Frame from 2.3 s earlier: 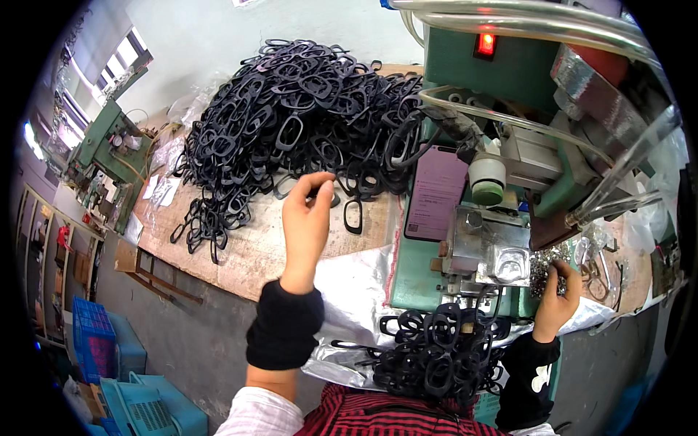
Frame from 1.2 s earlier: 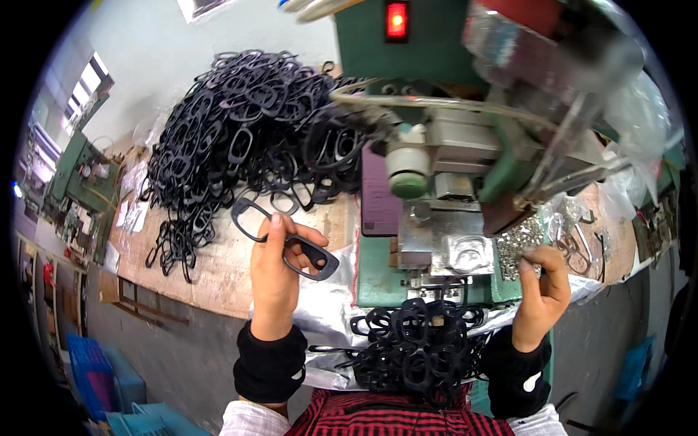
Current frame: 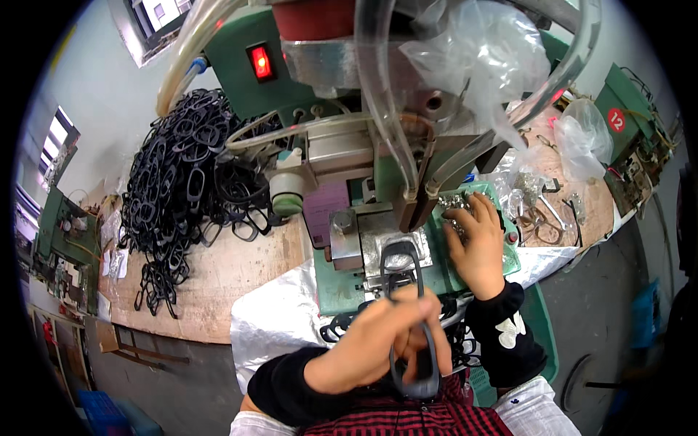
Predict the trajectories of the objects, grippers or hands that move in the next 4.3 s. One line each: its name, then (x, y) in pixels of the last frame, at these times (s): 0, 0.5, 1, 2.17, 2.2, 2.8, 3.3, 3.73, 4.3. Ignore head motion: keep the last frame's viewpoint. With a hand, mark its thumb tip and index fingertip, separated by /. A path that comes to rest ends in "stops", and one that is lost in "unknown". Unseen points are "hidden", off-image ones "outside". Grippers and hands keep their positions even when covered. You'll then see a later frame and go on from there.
black eyeglass frame: (227, 231) (227, 231) (227, 231) (227, 231) (227, 231) (227, 231) (227, 239) (235, 260) (259, 266)
left hand: (425, 295)/(433, 316) (423, 285)/(432, 304) (426, 286)/(436, 303) (428, 284)/(437, 304) (427, 283)/(437, 303) (229, 258)/(227, 258) (224, 221)/(216, 232) (227, 245)/(225, 250) (297, 265)/(297, 251)
right hand: (453, 228)/(454, 214) (455, 226)/(457, 217) (468, 224)/(474, 216) (510, 226)/(510, 217) (508, 230)/(508, 221) (491, 235)/(491, 223) (486, 246)/(486, 238) (423, 233)/(438, 196) (412, 261)/(424, 205)

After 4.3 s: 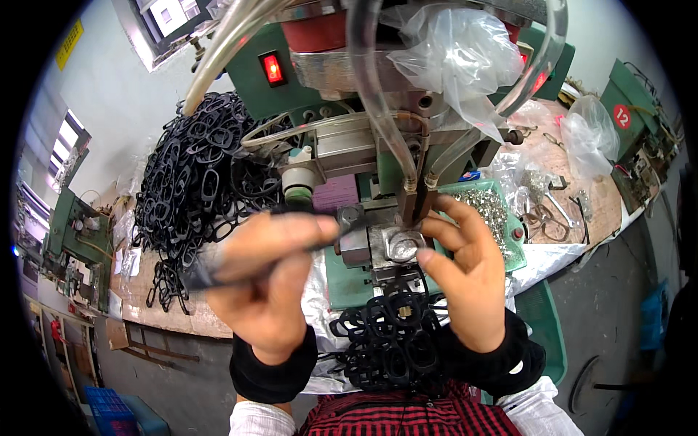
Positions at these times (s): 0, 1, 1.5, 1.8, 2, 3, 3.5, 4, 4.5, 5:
black eyeglass frame: (273, 253) (419, 295) (418, 292) (416, 297) (416, 297) (416, 297) hidden hidden hidden hidden
black eyeglass frame: hidden (262, 221) (262, 221) (262, 221) (262, 221) (264, 233) (263, 221) (416, 296) stops
left hand: (309, 251)/(309, 237) (416, 315)/(433, 300) (419, 314)/(433, 298) (356, 301)/(362, 287) (241, 215)/(233, 206) (255, 233)/(261, 226) (286, 237)/(286, 210) (414, 311)/(431, 302) (416, 313)/(434, 300) (420, 315)/(433, 298)
right hand: (420, 254)/(432, 200) (494, 227)/(497, 223) (484, 229)/(487, 224) (477, 221)/(478, 213) (489, 222)/(491, 216) (428, 225)/(447, 191) (417, 243)/(439, 189) (494, 256)/(504, 243) (501, 219)/(498, 212) (509, 218)/(509, 209)

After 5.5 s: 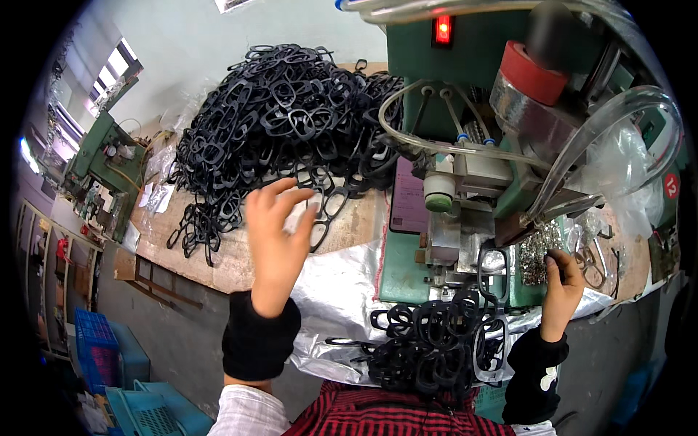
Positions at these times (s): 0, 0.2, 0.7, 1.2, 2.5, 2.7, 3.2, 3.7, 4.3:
black smartphone: (410, 194) (410, 194) (410, 194) (410, 194) (410, 194) (410, 194) (410, 194) (421, 185) (400, 331)
black eyeglass frame: (326, 220) (324, 209) (316, 210) (337, 225) (490, 307) (493, 307) stops
left hand: (312, 208)/(307, 195) (338, 211)/(329, 204) (326, 191)/(329, 197) (310, 197)/(342, 210) (503, 292)/(506, 313) (506, 292)/(509, 313) (348, 222)/(350, 223) (396, 175)/(414, 173) (333, 324)/(365, 318)
right hand: (551, 262)/(553, 253) (546, 251)/(547, 241) (542, 288)/(546, 277) (507, 242)/(531, 208) (579, 243)/(579, 238) (540, 252)/(541, 247) (554, 256)/(556, 249) (551, 253)/(554, 247) (550, 259)/(552, 251)

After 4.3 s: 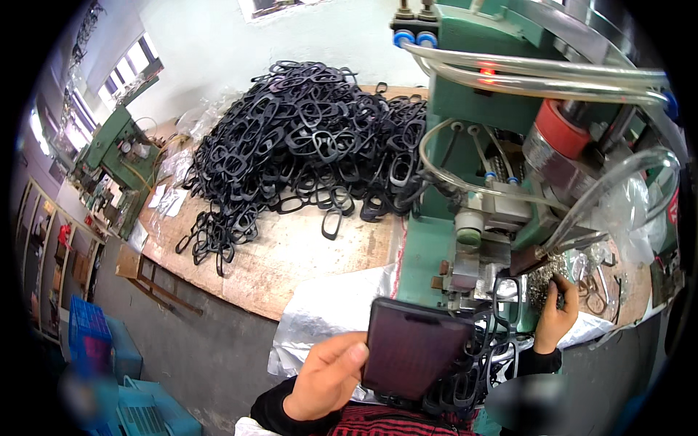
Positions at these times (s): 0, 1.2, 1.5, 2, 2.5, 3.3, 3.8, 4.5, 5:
black smartphone: (420, 351) hidden hidden hidden (352, 320) (438, 211) stops
left hand: (356, 343)/(385, 339) (392, 435)/(413, 393) outside/(434, 405) outside/(450, 411) (297, 312)/(327, 300) (412, 199)/(426, 193) (444, 172)/(428, 171) (426, 252)/(412, 225) (351, 225)/(338, 213)
right hand: (555, 287)/(558, 279) (554, 287)/(558, 281) (554, 286)/(558, 281) (554, 287)/(557, 282) (548, 287)/(554, 279) (556, 287)/(558, 279) (555, 286)/(557, 280) (557, 295)/(560, 286) (551, 302)/(554, 294)

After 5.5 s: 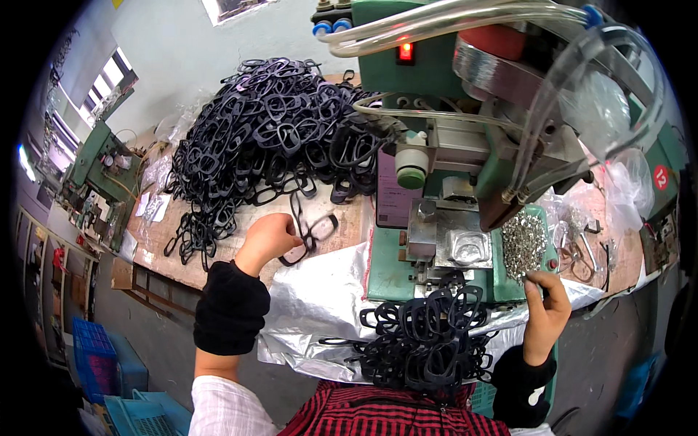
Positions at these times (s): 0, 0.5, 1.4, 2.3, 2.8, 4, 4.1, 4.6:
black eyeglass frame: (309, 240) (318, 234) (267, 195) (455, 304) (481, 294) (481, 294) (481, 294) hidden
left hand: (295, 241)/(289, 237) (317, 238)/(300, 240) (260, 182)/(268, 180) (453, 312)/(485, 301) (373, 259)/(369, 236) (390, 231)/(373, 208) (392, 230)/(374, 207) (331, 208)/(321, 204)
right hand: (527, 285)/(530, 279) (473, 240)/(497, 199) (471, 239)/(489, 203) (554, 242)/(567, 223) (528, 263)/(532, 258) (520, 255)/(521, 244) (529, 264)/(530, 253) (537, 269)/(540, 258)

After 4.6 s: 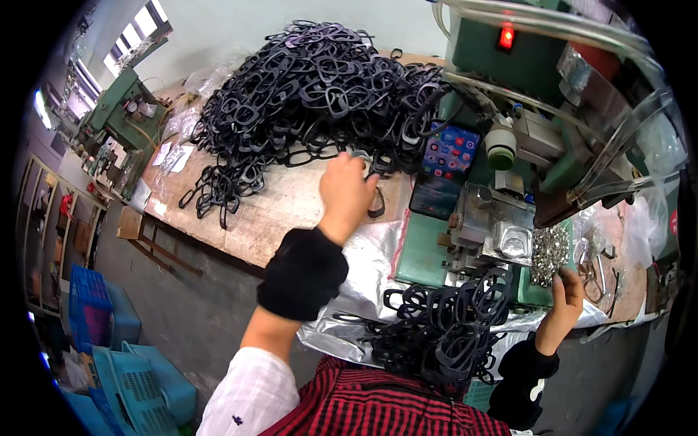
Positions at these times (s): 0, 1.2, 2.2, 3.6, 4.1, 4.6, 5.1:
black eyeglass frame: (370, 187) (406, 197) (503, 300) (511, 294) (511, 294) hidden hidden
black eyeglass frame: hidden hidden hidden hidden (313, 167) (504, 301) (503, 292)
left hand: (373, 181)/(363, 174) (408, 209)/(409, 204) (493, 305)/(519, 297) (387, 160)/(370, 155) (314, 163)/(311, 168) (514, 263)/(520, 269) (509, 265)/(516, 287)
right hand: (559, 281)/(563, 271) (555, 264)/(558, 255) (543, 256)/(561, 214) (556, 265)/(559, 257) (526, 237)/(554, 212) (531, 263)/(547, 229) (551, 258)/(558, 253)

